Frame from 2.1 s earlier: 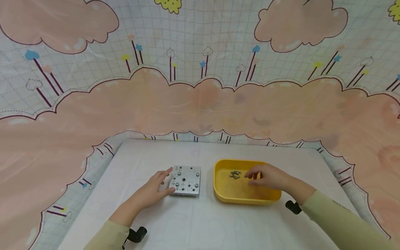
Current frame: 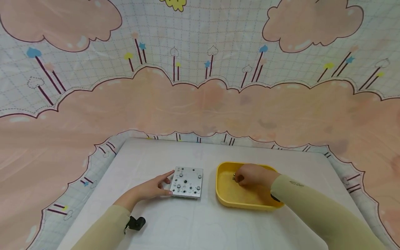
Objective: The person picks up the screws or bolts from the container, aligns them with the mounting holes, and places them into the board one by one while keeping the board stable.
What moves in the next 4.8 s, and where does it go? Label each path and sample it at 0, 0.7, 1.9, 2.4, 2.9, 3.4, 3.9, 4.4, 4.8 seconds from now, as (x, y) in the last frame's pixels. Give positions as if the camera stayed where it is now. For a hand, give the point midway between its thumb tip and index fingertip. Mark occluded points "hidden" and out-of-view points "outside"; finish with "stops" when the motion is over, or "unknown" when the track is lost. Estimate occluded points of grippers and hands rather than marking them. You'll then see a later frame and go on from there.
small silver screw: hidden hidden (233, 169) (213, 164) (195, 161) (185, 163) (182, 167) stops
right hand: (233, 184) (238, 184) (229, 169) (209, 163) (192, 158) (182, 160) (179, 166) stops

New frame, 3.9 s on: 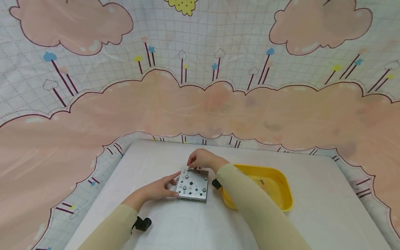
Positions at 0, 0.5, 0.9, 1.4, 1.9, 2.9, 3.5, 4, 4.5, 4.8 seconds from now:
right hand: (185, 167) (184, 170) (182, 168) (194, 161) (228, 168) (253, 182) (254, 185) stops

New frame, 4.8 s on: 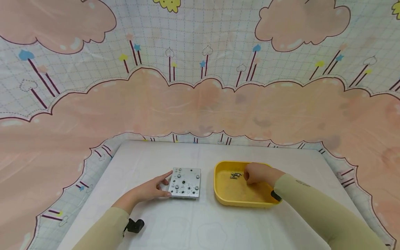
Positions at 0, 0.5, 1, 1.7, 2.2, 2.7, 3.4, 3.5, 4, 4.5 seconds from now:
small silver screw: hidden hidden (231, 167) (200, 164) (192, 168) stops
right hand: (244, 181) (240, 178) (227, 169) (195, 162) (188, 164) (188, 168) (187, 169) (187, 169) (187, 163) (210, 166)

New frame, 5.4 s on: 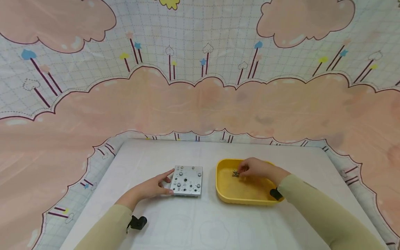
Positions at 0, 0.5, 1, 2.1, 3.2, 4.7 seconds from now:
small silver screw: hidden hidden hidden (234, 170) (210, 164) (180, 168)
right hand: (235, 175) (229, 176) (228, 177) (230, 170) (208, 163) (176, 166)

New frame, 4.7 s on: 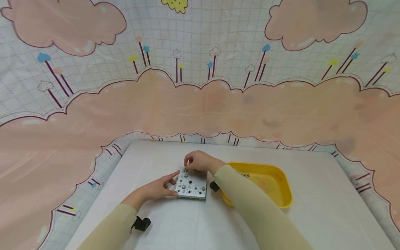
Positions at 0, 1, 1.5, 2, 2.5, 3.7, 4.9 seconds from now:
right hand: (182, 168) (179, 171) (178, 170) (189, 164) (214, 165) (241, 178) (243, 180)

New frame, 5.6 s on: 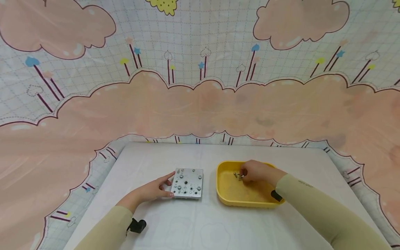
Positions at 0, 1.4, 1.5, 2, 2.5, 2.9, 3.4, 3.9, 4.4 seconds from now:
larger silver bolt: (241, 178) (213, 165) (207, 166) (187, 173) (185, 181) stops
right hand: (238, 179) (208, 165) (203, 166) (183, 171) (182, 179) (181, 182) (180, 181) (189, 167) (219, 169)

